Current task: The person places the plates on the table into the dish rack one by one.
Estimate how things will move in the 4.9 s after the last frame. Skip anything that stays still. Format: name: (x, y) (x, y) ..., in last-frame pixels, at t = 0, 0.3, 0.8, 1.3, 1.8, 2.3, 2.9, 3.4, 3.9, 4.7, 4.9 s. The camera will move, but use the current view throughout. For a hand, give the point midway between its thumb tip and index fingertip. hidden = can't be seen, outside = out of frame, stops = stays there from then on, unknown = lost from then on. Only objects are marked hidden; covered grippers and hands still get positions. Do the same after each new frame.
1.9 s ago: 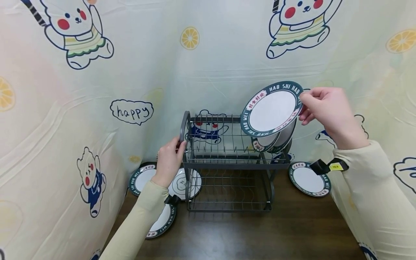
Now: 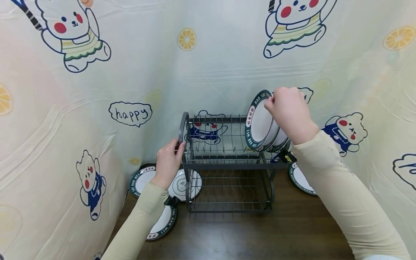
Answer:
small white plate with green lettered rim: (260, 121) (258, 122) (257, 125) (255, 125) (253, 125) (254, 126) stops
right hand: (271, 105) (266, 106) (261, 110) (260, 110) (255, 110) (262, 111) (264, 107) (269, 108) (284, 113) (308, 142) (310, 148)

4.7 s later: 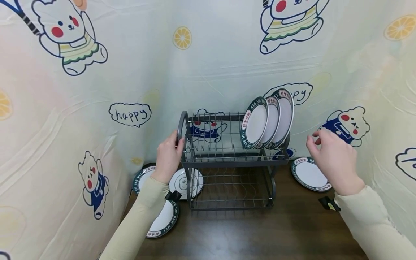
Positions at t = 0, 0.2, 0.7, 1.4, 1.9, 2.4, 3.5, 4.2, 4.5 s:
right hand: (306, 138) (309, 144) (316, 152) (320, 160) (321, 163) (320, 168) (320, 189) (312, 191) (312, 193)

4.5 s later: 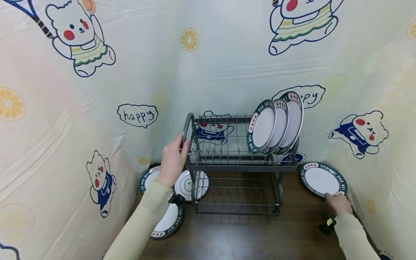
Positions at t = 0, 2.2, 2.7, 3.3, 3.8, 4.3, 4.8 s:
larger white plate with green lettered rim: (323, 181) hidden hidden (323, 185) (323, 187) (324, 189) (320, 191)

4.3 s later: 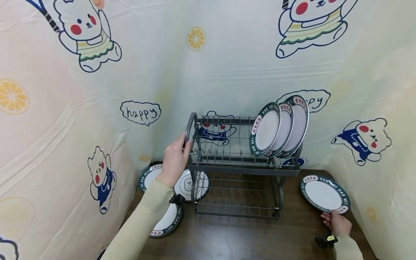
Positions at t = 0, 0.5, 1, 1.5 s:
right hand: (324, 211) (324, 210) (325, 210) (332, 208)

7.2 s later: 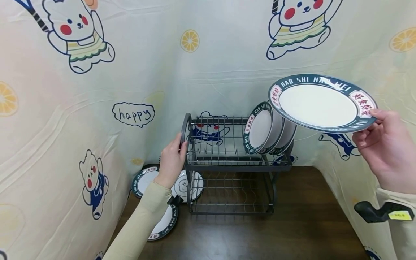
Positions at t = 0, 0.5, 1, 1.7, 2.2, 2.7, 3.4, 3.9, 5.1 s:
larger white plate with green lettered rim: hidden hidden (292, 108) (284, 103) (276, 108) (268, 110) (262, 118) (258, 120) (251, 128)

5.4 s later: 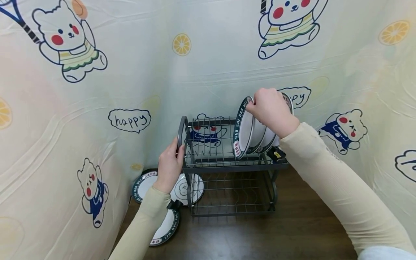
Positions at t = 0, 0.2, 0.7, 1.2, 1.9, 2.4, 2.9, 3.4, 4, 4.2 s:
right hand: (252, 108) (250, 107) (246, 107) (248, 110) (249, 112) (249, 110) (256, 106) (270, 122) (285, 148) (288, 156)

